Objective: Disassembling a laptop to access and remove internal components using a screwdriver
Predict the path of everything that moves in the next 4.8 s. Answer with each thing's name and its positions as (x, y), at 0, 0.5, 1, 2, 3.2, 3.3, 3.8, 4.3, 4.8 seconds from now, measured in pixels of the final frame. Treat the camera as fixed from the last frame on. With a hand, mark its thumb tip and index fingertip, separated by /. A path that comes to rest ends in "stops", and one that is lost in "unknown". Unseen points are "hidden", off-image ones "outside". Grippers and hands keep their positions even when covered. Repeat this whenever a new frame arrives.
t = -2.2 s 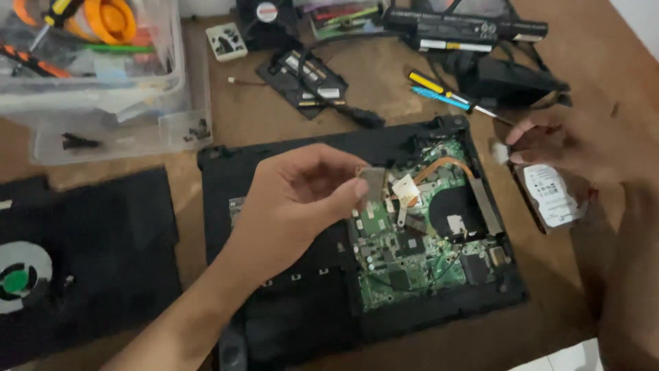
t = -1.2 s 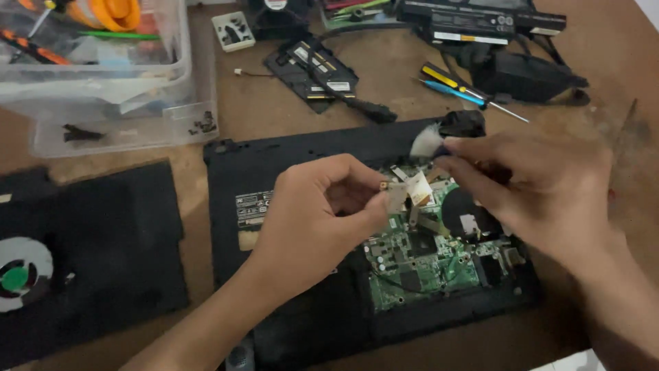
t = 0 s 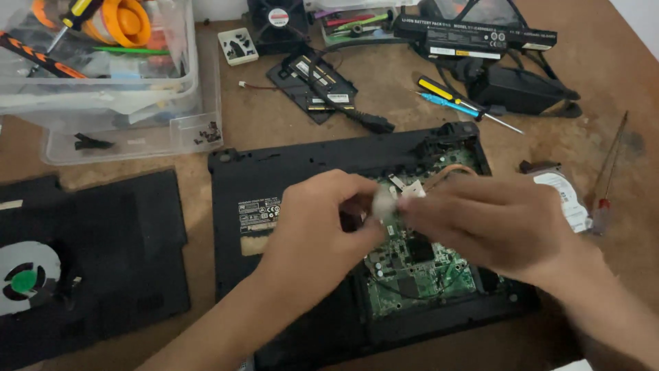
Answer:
small wireless card: (379, 206) (427, 219) (481, 242) (490, 273) (487, 273) (488, 272) stops
blue brush with white bristles: (404, 207) (520, 135) (549, 164) stops
left hand: (379, 225)/(390, 201) (418, 221)/(423, 210) (430, 208)/(401, 181) (395, 356)/(379, 234) (401, 358)/(379, 230) (402, 355)/(380, 231) (449, 294)/(438, 276) (330, 201)/(321, 187) (311, 190)/(303, 170)
right hand: (412, 223)/(404, 210) (516, 145)/(517, 127) (497, 247)/(482, 243) (498, 271)/(483, 267) (507, 281)/(497, 264) (509, 278)/(491, 258) (519, 273)/(505, 248) (548, 147)/(551, 158) (656, 135)/(647, 136)

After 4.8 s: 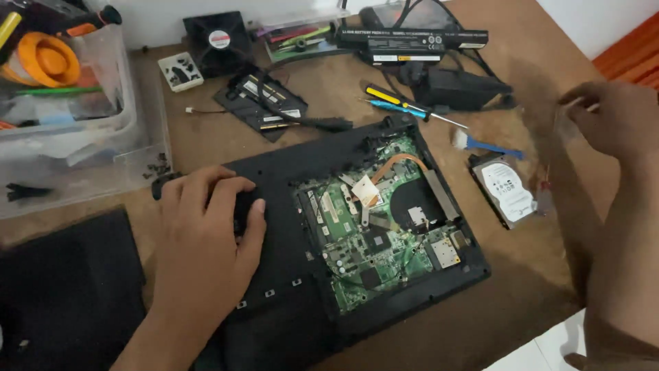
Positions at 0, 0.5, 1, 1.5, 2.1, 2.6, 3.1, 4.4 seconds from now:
yellow and black screwdriver: (413, 107) (413, 107) (409, 106) (480, 46) (491, 113) (479, 123) (469, 89) (258, 144)
left hand: (259, 204)/(249, 186) (253, 205)/(245, 190) (245, 204)/(245, 189) (244, 208)/(242, 187) (250, 202)/(246, 183) (252, 204)/(246, 184) (248, 202)/(242, 186) (81, 120)/(51, 120)
right hand: (571, 103)/(565, 105) (474, 130)/(470, 116) (461, 135)/(457, 124) (496, 98)/(489, 114) (492, 197)/(486, 200) (487, 199)/(487, 199) (487, 193)/(461, 109) (352, 161)/(318, 147)

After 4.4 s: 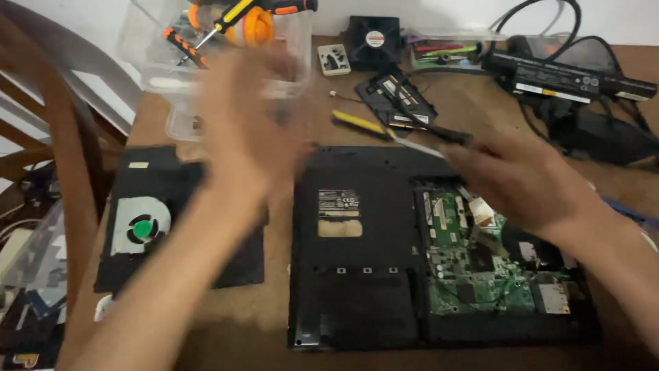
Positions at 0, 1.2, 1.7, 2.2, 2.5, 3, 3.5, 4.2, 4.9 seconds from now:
yellow and black screwdriver: (391, 136) (251, 60) stops
yellow and black screwdriver: (219, 27) (439, 122) outside outside outside (391, 53) (280, 46) (296, 52) (296, 52)
thin orange and black precision screwdriver: (185, 48) (185, 48) (185, 48) (185, 48) (185, 48) (186, 54) (188, 51) (474, 181) (296, 33)
left hand: (307, 77)/(293, 72) (428, 123)/(425, 121) (331, 127)/(326, 130) (329, 126)/(327, 133) (332, 122)/(326, 130) (136, 3)/outside outside/(141, 0) (564, 177)/(576, 152) outside
right hand: (478, 176)/(450, 154) (467, 152)/(458, 120) outside/(655, 136) outside outside/(656, 172) (424, 61)/(410, 47) (302, 51)/(311, 31) (465, 215)/(458, 210) (465, 183)/(465, 124)

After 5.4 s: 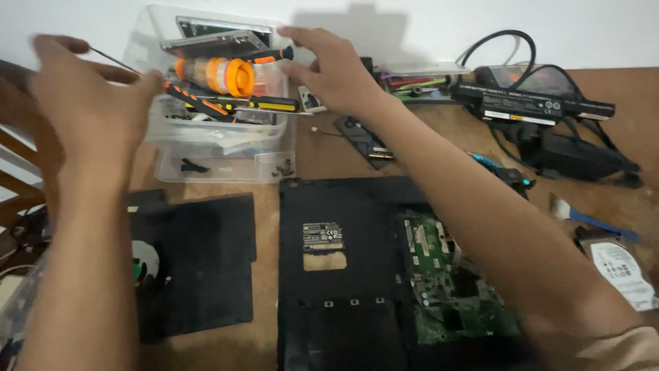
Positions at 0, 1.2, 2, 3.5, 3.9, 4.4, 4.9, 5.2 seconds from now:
thin orange and black precision screwdriver: (196, 101) hidden hidden (187, 116) stops
thick black and orange screwdriver: (268, 58) (563, 150) (591, 153) hidden (265, 91) stops
slim dark metal tool: hidden hidden hidden (309, 42) (422, 167) (547, 145) (626, 131) (627, 137)
left hand: (155, 77)/(88, 57) (237, 96)/(212, 131) (276, 107)/(240, 92) (334, 77)/(332, 69) (449, 182)/(428, 191) (520, 248)/(524, 226) (288, 84)/(293, 87) (319, 91)/(308, 95)
right hand: (282, 63)/(279, 26) (597, 118)/(580, 117) (634, 116)/(620, 113) (315, 85)/(285, 70) (455, 203)/(440, 174) (503, 259)/(475, 250) (637, 131)/(638, 139) (638, 142)/(638, 140)

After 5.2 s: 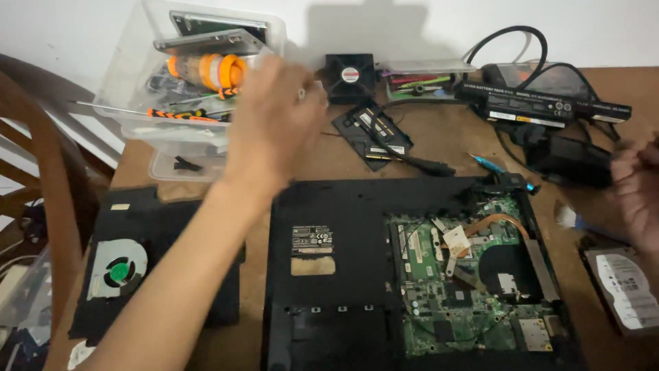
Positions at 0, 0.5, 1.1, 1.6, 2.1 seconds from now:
small white screw tray: (311, 93) (311, 88) (334, 120) (355, 149) (361, 256)
left hand: (313, 93)/(301, 96) (305, 131)/(322, 108) (319, 110)/(314, 101) (360, 174)/(343, 168) (359, 288)/(370, 222)
right hand: (657, 149)/(658, 147) (653, 147)/outside (648, 150)/(644, 141) (643, 151)/(643, 146) (597, 155)/(600, 171)

